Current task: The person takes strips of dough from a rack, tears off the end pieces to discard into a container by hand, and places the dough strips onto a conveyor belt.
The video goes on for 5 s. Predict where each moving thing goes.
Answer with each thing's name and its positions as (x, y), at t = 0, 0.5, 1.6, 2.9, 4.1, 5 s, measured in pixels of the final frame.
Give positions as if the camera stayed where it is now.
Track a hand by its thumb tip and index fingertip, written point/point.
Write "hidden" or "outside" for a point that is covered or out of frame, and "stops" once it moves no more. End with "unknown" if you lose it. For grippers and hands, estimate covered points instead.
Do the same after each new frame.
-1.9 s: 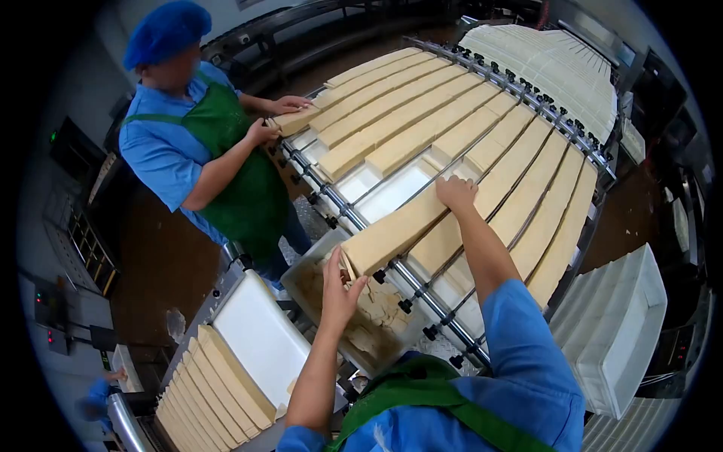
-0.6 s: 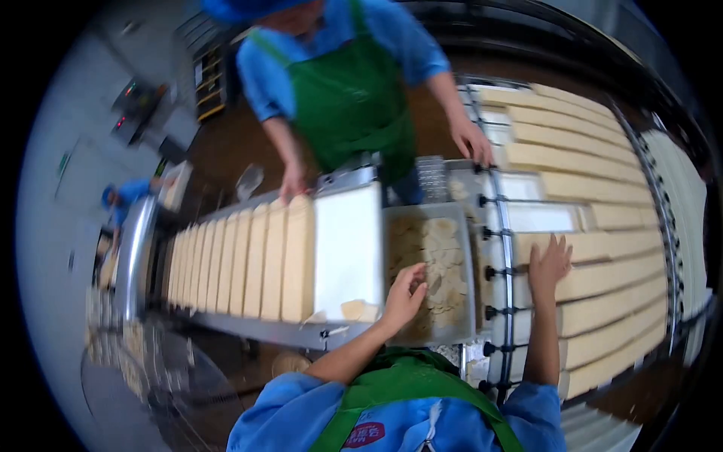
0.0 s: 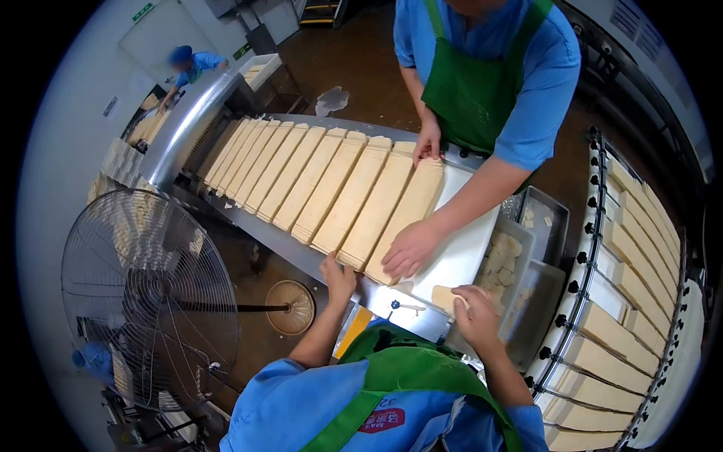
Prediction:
long dough strip: (378, 211) (380, 200) (449, 229) (604, 293) (617, 304) (617, 304)
long dough strip: (352, 198) (352, 198) (352, 198) (352, 198) (397, 208) (418, 227)
left hand: (343, 266)/(331, 252) (376, 265)/(349, 242) (411, 268)/(397, 233) (587, 285)/(601, 262) (386, 270)/(357, 250) (397, 278)/(376, 249)
right hand: (459, 300)/(459, 290) (381, 213)/(388, 193) (480, 201)/(509, 204) (633, 308)/(633, 314) (530, 250)/(548, 235) (436, 176)/(459, 167)

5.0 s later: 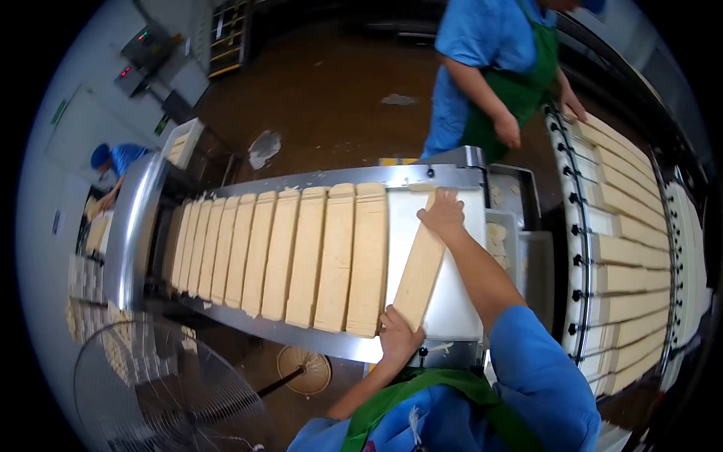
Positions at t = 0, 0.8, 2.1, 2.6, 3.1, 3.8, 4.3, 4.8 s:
long dough strip: (420, 269) (571, 385) (590, 397) (594, 398) (598, 401) (604, 400) stops
small dough end piece: hidden hidden hidden hidden (590, 377) hidden hidden (573, 370)
left hand: (421, 327)/(389, 308) (529, 390)/(555, 391) (546, 416)/(557, 420) (549, 408)/(558, 413) (570, 367)/(576, 363) (525, 358)/(526, 353) (523, 355)/(522, 351) (521, 355)/(520, 351)
right hand: (421, 212)/(439, 193) (611, 377)/(605, 383) (614, 378)/(622, 380) (586, 403)/(600, 394) (561, 416)/(567, 412) stops

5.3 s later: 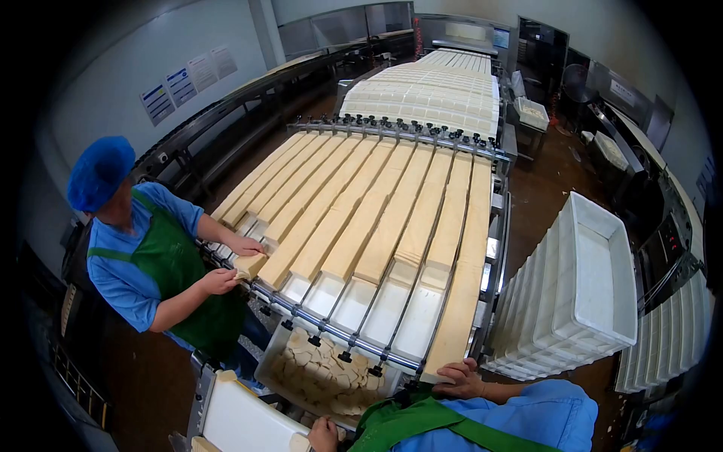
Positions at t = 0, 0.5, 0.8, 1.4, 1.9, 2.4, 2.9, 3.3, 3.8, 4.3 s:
long dough strip: (459, 319) (459, 317) (459, 316) (457, 315) (458, 315) (456, 313) (449, 303) stops
left hand: (332, 422)/(333, 418) (328, 422)/(326, 418) (329, 421)/(327, 417) (331, 420)/(328, 416) (330, 422)/(330, 419) (331, 423)/(331, 420) (337, 425)/(335, 420) outside outside outside
right hand: (439, 391)/(435, 390) (439, 389)/(436, 387) (438, 390)/(436, 387) (439, 387)/(436, 385) (435, 382)/(436, 383) (432, 381)/(426, 377) (437, 369)/(431, 365) (407, 371)/(401, 371) (248, 442)/(232, 430) (204, 450)/(196, 435)

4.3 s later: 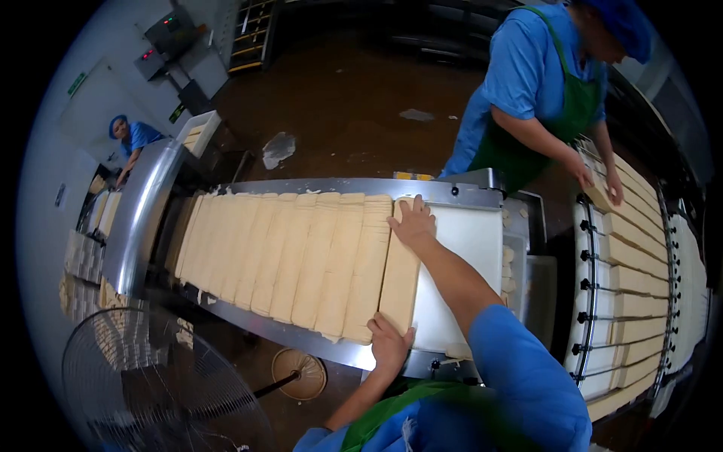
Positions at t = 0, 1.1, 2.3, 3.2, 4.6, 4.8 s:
long dough strip: (400, 269) (589, 395) (631, 388) (620, 386) (618, 380) (618, 380)
left hand: (412, 331)/(378, 315) (564, 416)/(585, 392) (581, 388)/(599, 371) (501, 354)/(499, 333) (357, 319)/(323, 306) (360, 316)/(325, 305)
right hand: (390, 220)/(403, 202) (612, 381)/(609, 386) (596, 398)/(601, 391) (587, 385)/(585, 379) (367, 237)/(380, 214) (341, 214)/(354, 193)

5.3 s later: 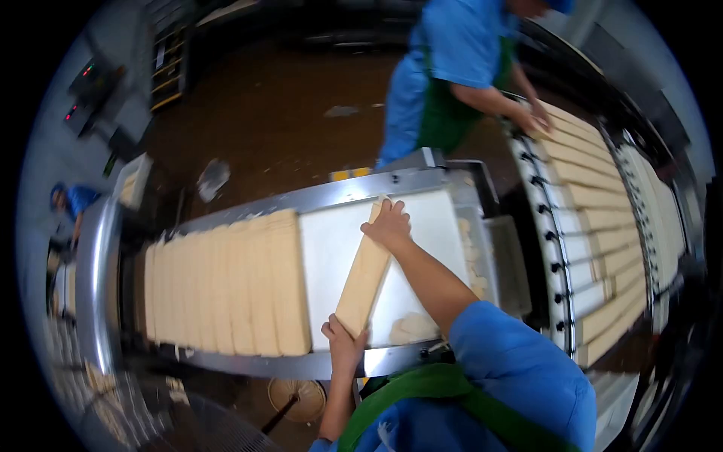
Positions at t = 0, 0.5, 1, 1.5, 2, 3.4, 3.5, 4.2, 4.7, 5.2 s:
long dough strip: (365, 271) (539, 274) (611, 302) (623, 298) (632, 295) (628, 283) stops
long dough strip: (262, 285) (262, 285) (262, 285) (262, 285) (262, 285) (262, 285) (303, 274) (318, 279) (379, 270) (484, 263)
left hand: (366, 331)/(331, 315) (452, 310)/(443, 280) (569, 326)/(581, 304) (576, 320)/(587, 304) (583, 312)/(591, 297) (322, 340)/(291, 342) (326, 336)/(294, 335) (341, 329)/(303, 326) (379, 327)/(344, 311) (448, 303)/(437, 278)
right hand: (364, 227)/(387, 207) (524, 249)/(544, 248) (605, 286)/(603, 292) (611, 281)/(611, 286) (607, 281)/(617, 278) (470, 298)/(468, 282) (444, 295)/(440, 278) (293, 235)/(298, 210) (380, 226)/(403, 203) (511, 239)/(530, 236)

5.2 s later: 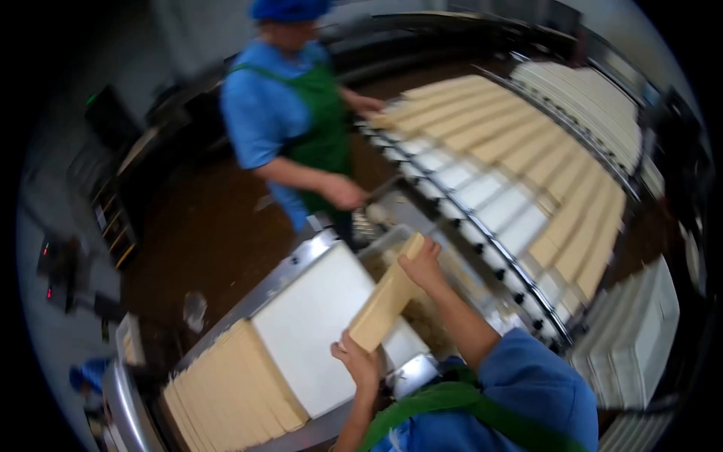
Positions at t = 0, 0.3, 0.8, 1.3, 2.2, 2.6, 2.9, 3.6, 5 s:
long dough strip: (387, 294) (479, 254) (517, 234) (528, 224) (543, 210) (536, 216) (538, 213) (529, 222) (529, 222)
long dough strip: (263, 378) (263, 378) (263, 378) (263, 378) (263, 378) (263, 378) (263, 378) (288, 351) (383, 291)
left hand: (371, 345)/(346, 331) (447, 296)/(434, 268) (501, 266)/(495, 244) (511, 256)/(507, 234) (460, 293)/(447, 273) (448, 322)/(439, 307) (384, 366)/(377, 355) (312, 398)/(286, 405) (368, 338)/(339, 324)
right hand: (400, 259)/(426, 241) (510, 218)/(527, 218) (537, 201)/(541, 206) (543, 200)/(548, 196) (503, 243)/(500, 239) (503, 243)/(502, 236) (504, 239)/(503, 236) (328, 340)/(320, 325) (395, 250)/(418, 234)

